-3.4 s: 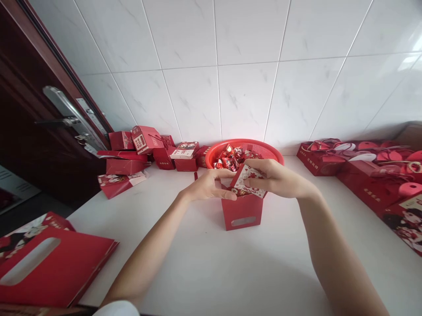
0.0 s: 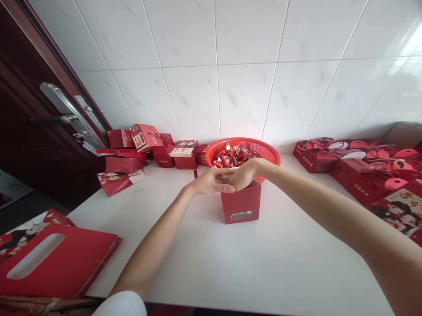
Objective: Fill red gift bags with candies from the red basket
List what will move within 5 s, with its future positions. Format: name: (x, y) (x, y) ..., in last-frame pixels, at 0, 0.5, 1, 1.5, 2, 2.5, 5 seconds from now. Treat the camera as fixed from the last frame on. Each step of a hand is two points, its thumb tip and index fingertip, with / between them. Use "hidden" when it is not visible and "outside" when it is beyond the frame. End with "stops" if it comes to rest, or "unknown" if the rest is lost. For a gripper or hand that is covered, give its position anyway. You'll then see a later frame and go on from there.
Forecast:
red gift bag with window: (241, 204) (242, 203) (241, 202) (242, 194) (250, 203) (255, 205) hidden
small red and white patterned box: hidden hidden (241, 215) (242, 208) (249, 214) (253, 218) hidden
left hand: (237, 194)/(244, 175) (239, 191)/(243, 174) (238, 186)/(244, 173) (236, 180)/(241, 159) (242, 181)/(242, 178) (247, 181)/(248, 176) unknown

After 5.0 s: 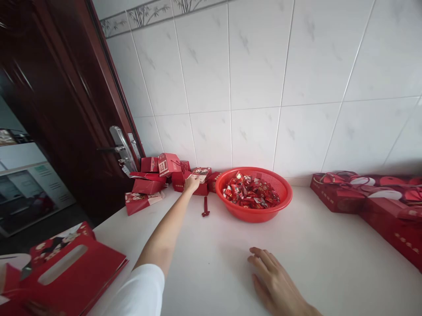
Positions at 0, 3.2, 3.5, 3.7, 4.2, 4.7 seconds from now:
handful of red wrapped candies: hidden hidden (248, 185) (249, 179) (257, 183) (261, 181)
right hand: (260, 274)/(247, 266) (277, 194)/(277, 194) (258, 177)/(257, 182) (255, 181)/(254, 183) (260, 187)/(259, 181) (265, 182)/(265, 180)

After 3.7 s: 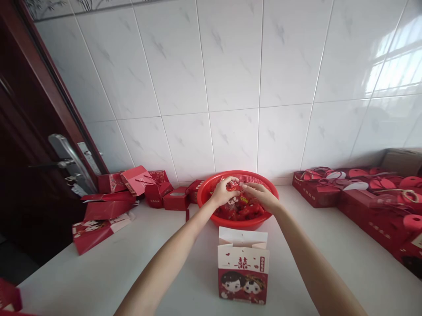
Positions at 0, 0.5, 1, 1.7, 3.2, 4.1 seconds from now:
handful of red wrapped candies: (234, 186) (243, 189) (248, 187) (243, 191) (259, 176) (259, 176)
left hand: (239, 193)/(240, 183) (242, 182)/(238, 189) (244, 188)/(244, 190) (239, 188)/(241, 190) (223, 178)/(219, 184) (229, 194)/(232, 193)
right hand: (241, 188)/(240, 189) (247, 194)/(246, 188) (251, 188)/(251, 185) (244, 188)/(242, 190) (257, 178)/(261, 180) (258, 177)/(261, 180)

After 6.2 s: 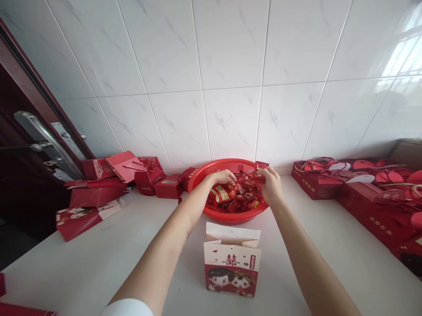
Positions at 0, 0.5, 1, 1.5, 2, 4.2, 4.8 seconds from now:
handful of red wrapped candies: (261, 168) (260, 169) (249, 174) (254, 171) (258, 170) stops
left hand: (238, 185)/(238, 183) (242, 169)/(243, 165) (247, 167)/(248, 166) (247, 167)/(247, 167) (241, 170)/(241, 170) unknown
right hand: (257, 171)/(260, 172) (255, 171)/(256, 171) (248, 170)/(250, 171) (246, 175)/(251, 172) (248, 171)/(253, 171) stops

